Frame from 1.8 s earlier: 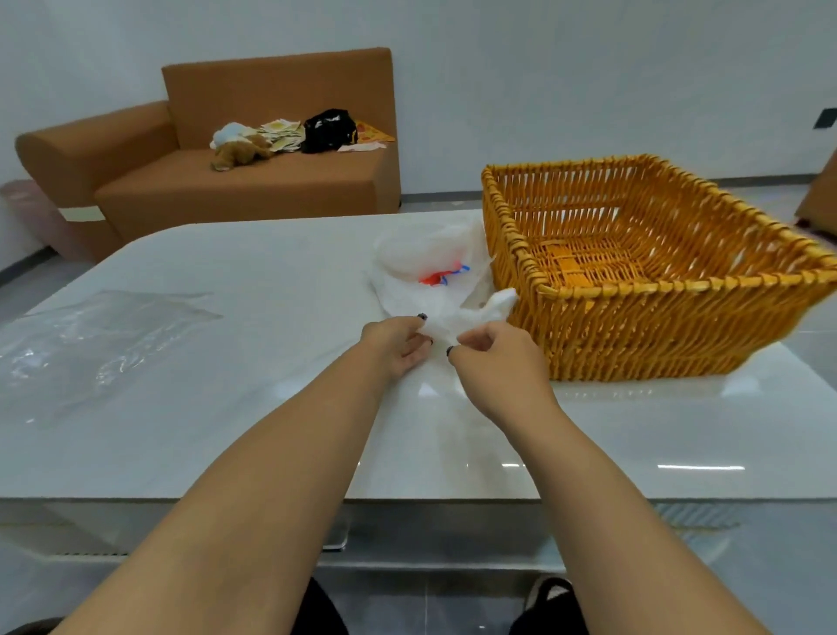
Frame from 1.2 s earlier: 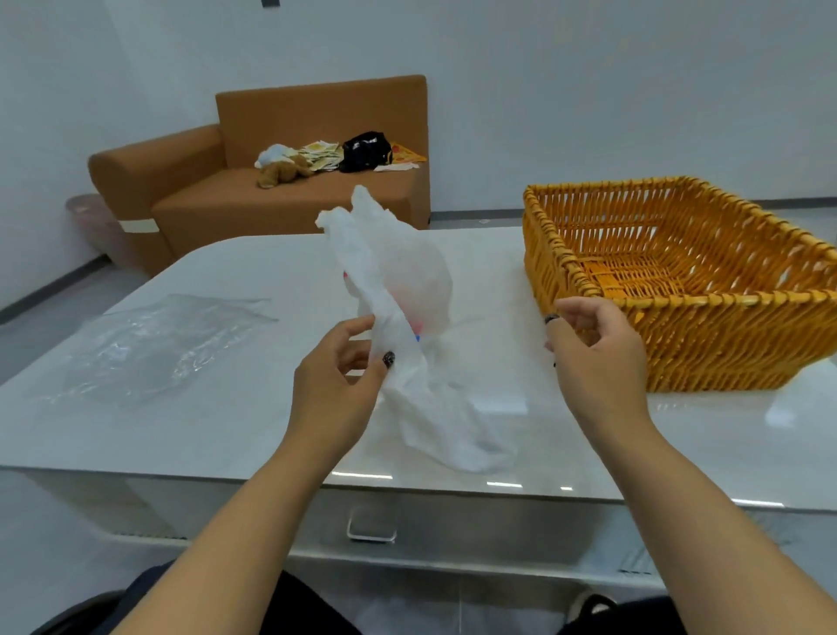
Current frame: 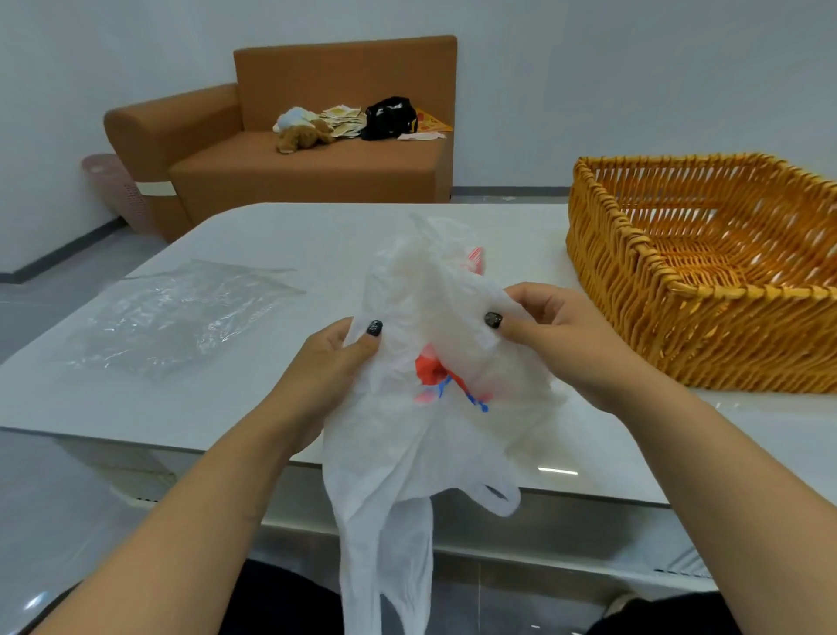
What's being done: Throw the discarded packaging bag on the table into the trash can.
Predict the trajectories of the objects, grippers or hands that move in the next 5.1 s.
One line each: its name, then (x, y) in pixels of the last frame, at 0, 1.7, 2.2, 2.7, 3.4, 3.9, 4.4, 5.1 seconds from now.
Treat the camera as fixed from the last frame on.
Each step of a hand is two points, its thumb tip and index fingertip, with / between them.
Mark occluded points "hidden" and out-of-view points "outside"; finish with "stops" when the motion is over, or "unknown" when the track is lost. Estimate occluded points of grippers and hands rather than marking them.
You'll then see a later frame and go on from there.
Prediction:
white plastic bag with red print: (432, 386) (476, 408) (486, 385) (457, 411) (456, 390) (464, 351) (449, 343) (447, 382)
left hand: (386, 324)/(397, 334) (440, 347)/(456, 353) (458, 404)/(444, 373) (416, 322)/(458, 363) (459, 394)/(454, 353) (470, 380)/(493, 381) (386, 315)/(446, 343) (445, 389)/(446, 386)
right hand: (491, 318)/(479, 316) (480, 391)/(469, 363) (510, 339)/(506, 290) (507, 405)/(475, 388) (476, 408)/(465, 355) (508, 346)/(508, 301) (494, 376)/(485, 344) (481, 394)/(454, 389)

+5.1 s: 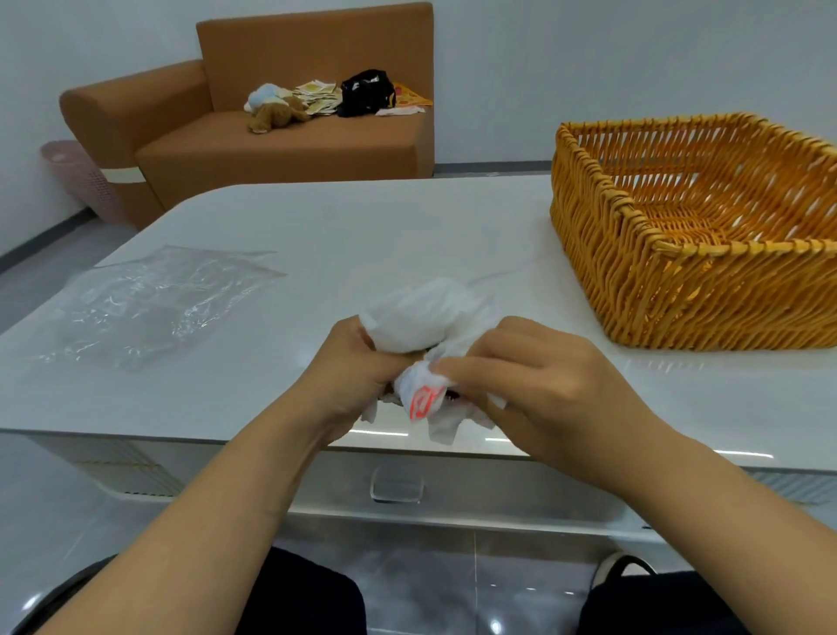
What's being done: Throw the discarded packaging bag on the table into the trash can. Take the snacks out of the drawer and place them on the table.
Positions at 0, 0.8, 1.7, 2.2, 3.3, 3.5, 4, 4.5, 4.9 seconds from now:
white plastic bag with red print: (429, 347) (459, 342) (54, 616) outside outside outside hidden hidden hidden
left hand: (431, 362)/(432, 357) (447, 332)/(475, 327) (119, 603)/(113, 575) outside (139, 553)/(147, 529) (173, 442)/(183, 411) (405, 460)/(430, 472) (428, 538)/(434, 486) (397, 587)/(411, 486)
right hand: (467, 362)/(439, 359) (487, 276)/(514, 323) (176, 534)/(168, 533) outside/(172, 632) (237, 456)/(223, 427) (359, 410)/(341, 385) (460, 433)/(456, 401) (485, 481)/(462, 404) (501, 513)/(466, 434)

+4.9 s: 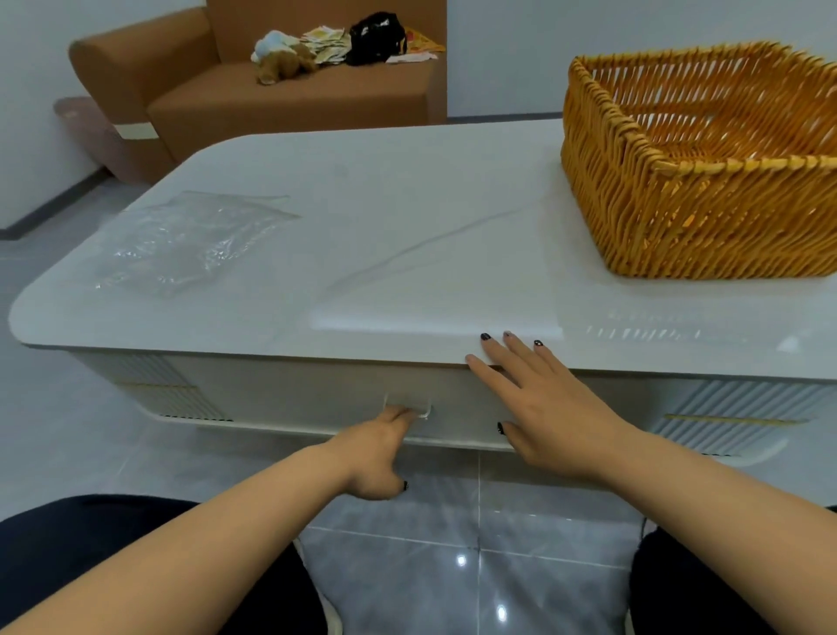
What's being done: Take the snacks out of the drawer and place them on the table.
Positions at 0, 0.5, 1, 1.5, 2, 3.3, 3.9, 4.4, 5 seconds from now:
white drawer with metal handle: (408, 408) (407, 439) (398, 506) stops
yellow jelly cup: hidden (437, 460) (437, 460) (437, 460) (421, 468) (426, 278) (457, 235) (446, 247) (446, 247)
yellow jelly cup with printed lid: hidden (423, 493) (423, 493) (423, 493) (413, 498) (450, 259) (474, 224) (466, 223) (466, 223)
pink jelly cup: hidden (464, 496) (464, 496) (464, 496) (458, 496) (539, 254) (535, 224) stops
left hand: (407, 481)/(419, 403) (412, 492)/(413, 479) (424, 460)/(442, 400) (442, 519)/(460, 439) (440, 498)/(442, 441) (449, 281)/(437, 253) (466, 225)/(441, 208) (402, 338)/(408, 308) (391, 515)/(392, 439)
right hand: (499, 414)/(469, 346) (491, 454)/(465, 418) (490, 512)/(474, 498) (472, 517)/(448, 449) (463, 514)/(451, 465) (524, 255)/(547, 234) (519, 220)/(546, 196) (525, 319)/(510, 270) (446, 514)/(434, 454)

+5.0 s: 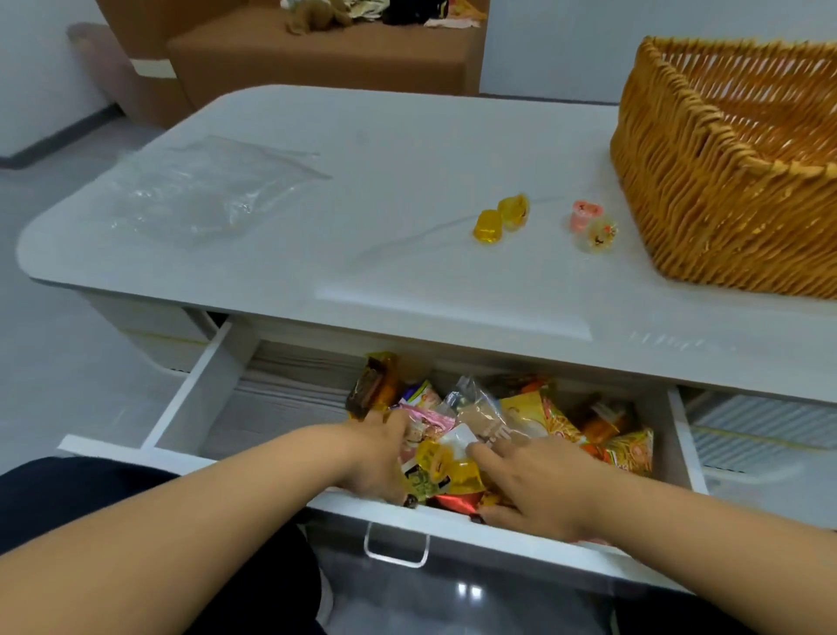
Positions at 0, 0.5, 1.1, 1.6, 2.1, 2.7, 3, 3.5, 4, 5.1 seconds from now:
yellow jelly cup: (488, 227) (488, 227) (488, 227) (495, 211) (503, 185) (517, 177) stops
pink jelly cup: (585, 216) (585, 216) (585, 216) (578, 208) (567, 188) (584, 180) stops
pale jelly cup with printed lid: (599, 233) (599, 233) (599, 233) (584, 220) (567, 205) (604, 197) stops
yellow jelly cup: (433, 458) (429, 463) (481, 319) (504, 226) (509, 200) stops
yellow jelly cup with pale lid: (463, 477) (458, 470) (574, 257) (535, 231) (539, 210) (565, 192) stops
shiny red snack packet: (458, 503) (458, 503) (458, 503) (458, 503) (458, 503) (458, 503) (458, 503) (484, 481) (515, 454) (558, 256)
green jelly cup: hidden hidden (420, 472) (420, 472) (420, 472) (420, 472) (420, 472) (451, 433) (487, 389) (634, 220)
small pink snack packet: (425, 422) (425, 422) (425, 422) (425, 422) (425, 422) (425, 422) (425, 422) (421, 410) hidden (437, 367)
left hand: (408, 497)/(411, 419) (415, 487)/(447, 440) (494, 346)/(494, 324) (514, 234)/(477, 174) (515, 217)/(476, 154) (443, 352)/(471, 330) (417, 439)/(448, 388) (397, 457)/(429, 391) (381, 466)/(410, 440) (413, 366)/(403, 343)
right hand: (468, 503)/(456, 440) (448, 486)/(441, 439) (563, 254)/(591, 243) (555, 213)/(595, 190) (548, 195)/(584, 167) (485, 460)/(484, 456) (464, 483)/(437, 424) (417, 472)/(395, 453) (480, 404)/(458, 391) (574, 243)/(603, 217)

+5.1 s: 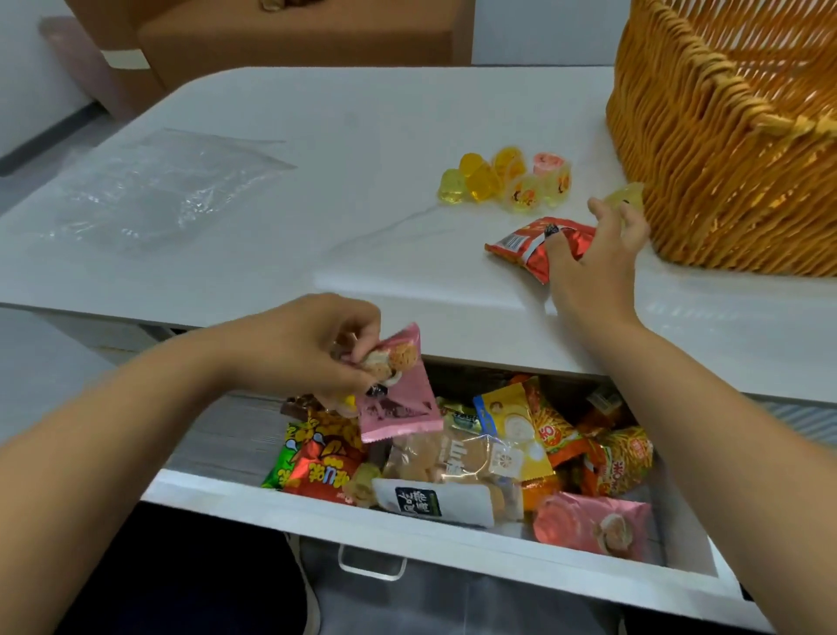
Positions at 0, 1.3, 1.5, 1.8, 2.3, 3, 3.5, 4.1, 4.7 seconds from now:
shiny red snack packet: (539, 246) (492, 225) (492, 225) (492, 225) (492, 225) (492, 225) (492, 225) (487, 201) (486, 196)
green jelly cup: (628, 199) (626, 203) (626, 203) (626, 203) (626, 203) (626, 203) (626, 203) (610, 180) (606, 175)
small pink snack packet: (395, 386) (411, 173) stops
white sachet with black label: (434, 501) (434, 501) (438, 498) (444, 492) (453, 485) (533, 228) (501, 215) (508, 188) (516, 176)
clear bag of brown round snacks: (451, 461) (451, 461) (415, 466) (402, 456) (458, 383) (534, 280) (526, 239) (527, 225) (533, 212)
red and yellow snack bag: (324, 458) (324, 458) (324, 458) (322, 461) (374, 457) (388, 413) (413, 222) (421, 209) (420, 212)
pale green jelly cup with printed lid: (364, 483) (364, 483) (364, 483) (364, 483) (383, 487) (410, 372) (400, 189) (417, 178) (415, 178)
left hand: (372, 384)/(354, 362) (395, 326)/(411, 266) (386, 394)/(408, 386) (359, 464)/(333, 375) (380, 493)/(382, 454) (407, 397)/(416, 367) (401, 196)/(372, 181) (447, 213)/(370, 169) (455, 307)/(437, 230)
right hand: (559, 230)/(593, 197) (488, 344)/(525, 262) (438, 494)/(407, 446) (405, 488)/(396, 410) (454, 441)/(382, 417) (559, 252)/(599, 214) (493, 243)/(571, 183) (535, 193)/(602, 162) (511, 345)/(522, 283)

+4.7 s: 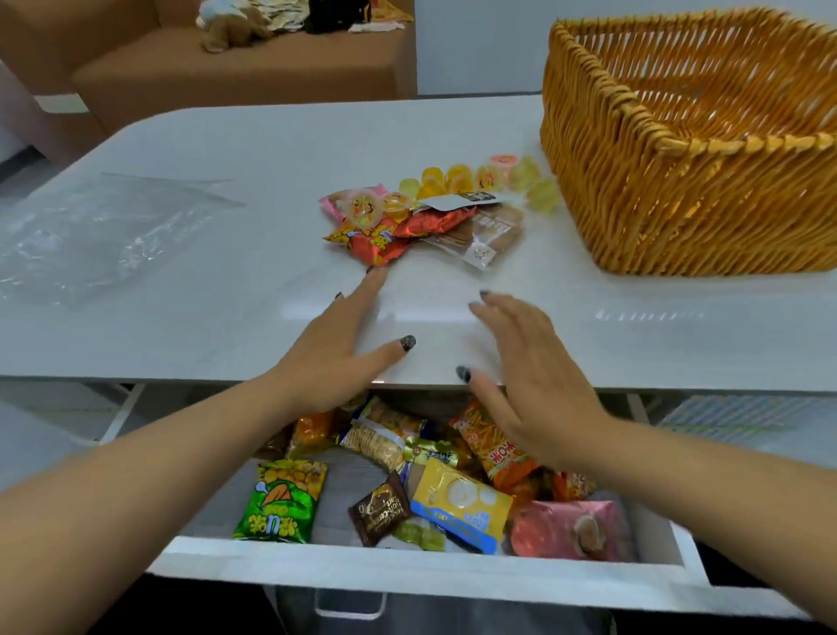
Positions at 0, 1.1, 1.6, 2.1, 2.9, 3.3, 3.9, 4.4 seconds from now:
yellow and blue snack packet: (460, 504) (450, 497) (491, 482) (485, 491) (540, 302) (527, 294) (518, 292) (551, 260)
green and brown snack packet: (426, 504) (418, 533) (472, 518) (486, 530) (492, 273) (497, 265) (518, 249) (535, 224)
dark brown chocolate packet: (379, 509) (371, 512) (369, 532) hidden hidden hidden (416, 198) (401, 207)
orange snack in clear wrapper: (311, 431) (311, 431) (311, 431) (324, 456) (347, 499) (416, 445) (458, 178) (461, 178)
pale yellow jelly cup: (347, 397) (347, 397) (347, 397) (346, 397) (382, 438) (451, 390) (432, 125) hidden
left hand: (411, 333)/(387, 259) (372, 528)/(382, 477) (364, 520)/(352, 504) (349, 385)/(330, 389) (381, 450)/(369, 411) (457, 401)/(451, 354) (444, 122)/(413, 132) (414, 119)/(397, 166)
right hand: (467, 366)/(473, 304) (420, 511)/(406, 458) (457, 492)/(434, 427) (443, 496)/(435, 437) (514, 268)/(566, 219) (534, 251)/(534, 240) (498, 278)/(506, 288) (521, 267)/(523, 281)

